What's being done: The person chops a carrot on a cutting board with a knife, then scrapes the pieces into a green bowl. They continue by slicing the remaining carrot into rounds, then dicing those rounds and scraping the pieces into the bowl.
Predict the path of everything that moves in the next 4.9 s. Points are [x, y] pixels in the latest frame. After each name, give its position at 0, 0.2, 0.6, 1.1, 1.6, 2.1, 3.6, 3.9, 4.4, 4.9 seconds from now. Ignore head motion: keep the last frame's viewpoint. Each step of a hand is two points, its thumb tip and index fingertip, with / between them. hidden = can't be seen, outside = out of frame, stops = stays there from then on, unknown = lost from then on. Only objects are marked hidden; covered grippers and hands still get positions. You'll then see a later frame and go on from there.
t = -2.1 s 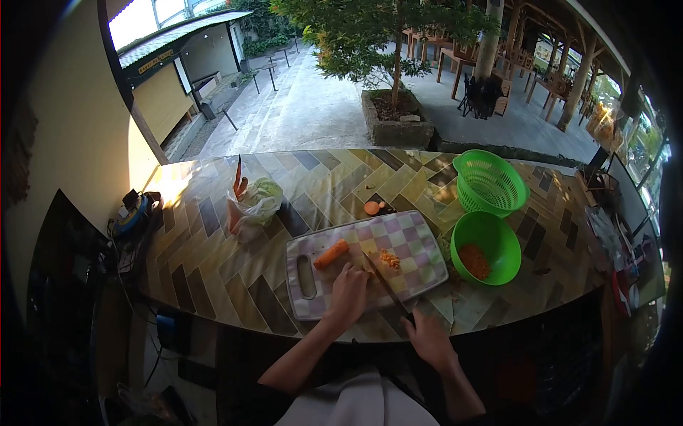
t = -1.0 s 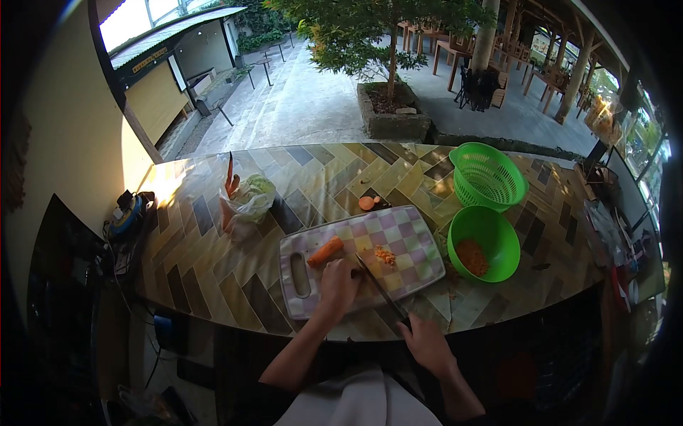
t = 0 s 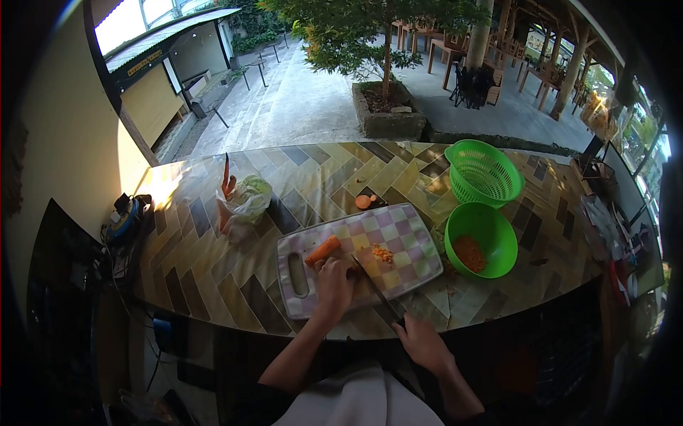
kitchen knife with black handle: [380, 294] [378, 290] [387, 288] [400, 291] [402, 293] [407, 289] [409, 294] [410, 298] [395, 297] [387, 297]
bunch of thin carrot strips: [353, 272] [352, 271] [358, 270] hidden hidden hidden hidden hidden [352, 287] [349, 273]
left hand: [351, 275]/[354, 268] [352, 276]/[355, 269] [355, 271]/[359, 266] [366, 257]/[366, 245] [361, 253]/[369, 247] [382, 254]/[380, 250] [382, 255]/[382, 251] [379, 255]/[379, 251] [357, 268]/[353, 262] [357, 273]/[354, 268]
right hand: [393, 325]/[405, 329] [393, 321]/[405, 322] [404, 319]/[416, 319] [418, 321]/[430, 317] [418, 321]/[430, 319] [419, 319]/[433, 313] [423, 328]/[438, 321] [425, 330]/[439, 323] [415, 328]/[420, 331] [401, 325]/[410, 326]

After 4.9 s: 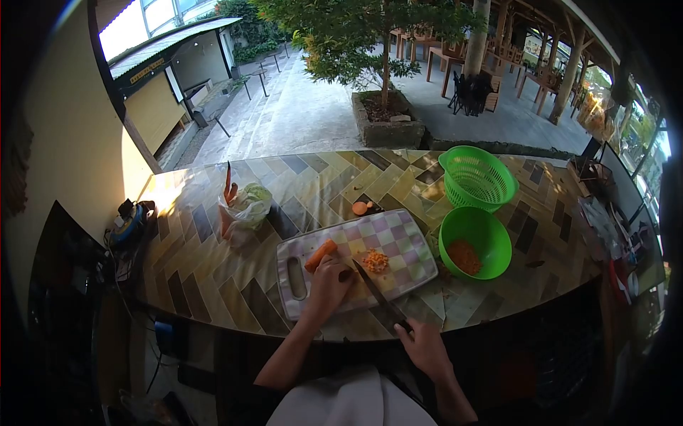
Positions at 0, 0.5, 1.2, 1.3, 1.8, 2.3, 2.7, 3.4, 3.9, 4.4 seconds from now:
bunch of thin carrot strips: [346, 276] [347, 277] [342, 284] [345, 285] [345, 286] [343, 287] [344, 286] [350, 285] [348, 289] [345, 287]
left hand: [353, 276]/[350, 272] [352, 277]/[351, 271] [335, 284]/[337, 275] [334, 292]/[339, 280] [334, 291]/[335, 284] [335, 296]/[334, 284] [330, 295]/[333, 282] [347, 288]/[356, 282] [344, 294]/[356, 288] [347, 295]/[354, 283]
right hand: [396, 326]/[405, 327] [394, 326]/[407, 331] [401, 323]/[412, 325] [400, 322]/[412, 324] [402, 328]/[412, 332] [395, 330]/[405, 331] [397, 331]/[407, 329] [402, 334]/[411, 331] [408, 336]/[417, 335] [402, 334]/[410, 332]

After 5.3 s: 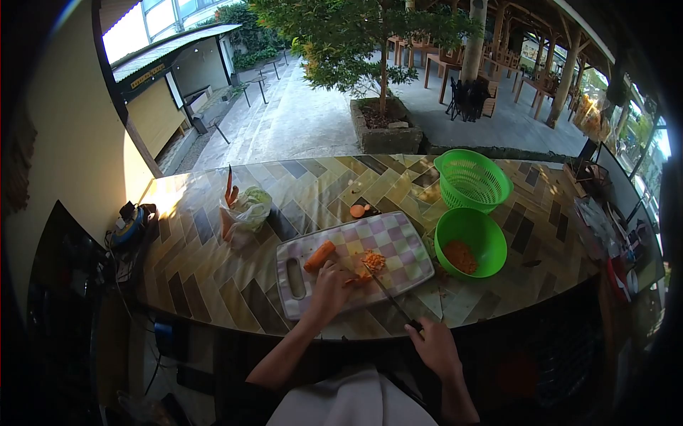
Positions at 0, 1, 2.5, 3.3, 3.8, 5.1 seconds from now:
kitchen knife with black handle: [388, 295] [387, 294] [376, 289] [370, 284] [366, 277] [360, 280]
right hand: [406, 328]/[417, 326] [406, 325]/[415, 322] [391, 315]/[403, 318] [384, 311]/[395, 314] [378, 304]/[390, 307] [372, 309]/[384, 311]

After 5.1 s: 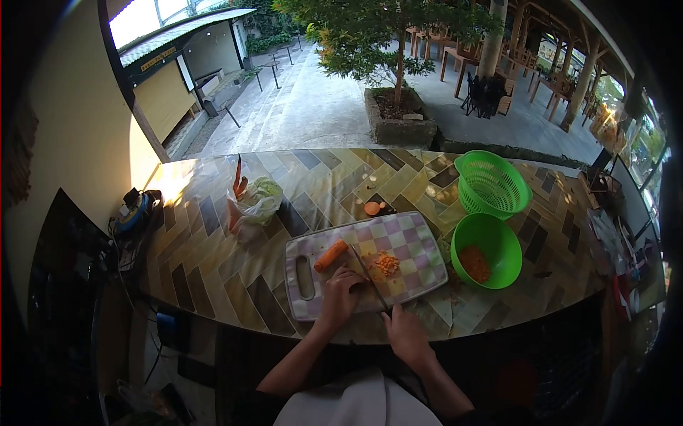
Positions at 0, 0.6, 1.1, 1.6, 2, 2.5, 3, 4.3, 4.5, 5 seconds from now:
left hand: [360, 287]/[365, 280] [362, 287]/[364, 281] [365, 283]/[359, 279] [363, 282]/[359, 275] [346, 283]/[345, 273] [346, 278]/[347, 273] [361, 285]/[364, 279] [356, 286]/[359, 277] stops

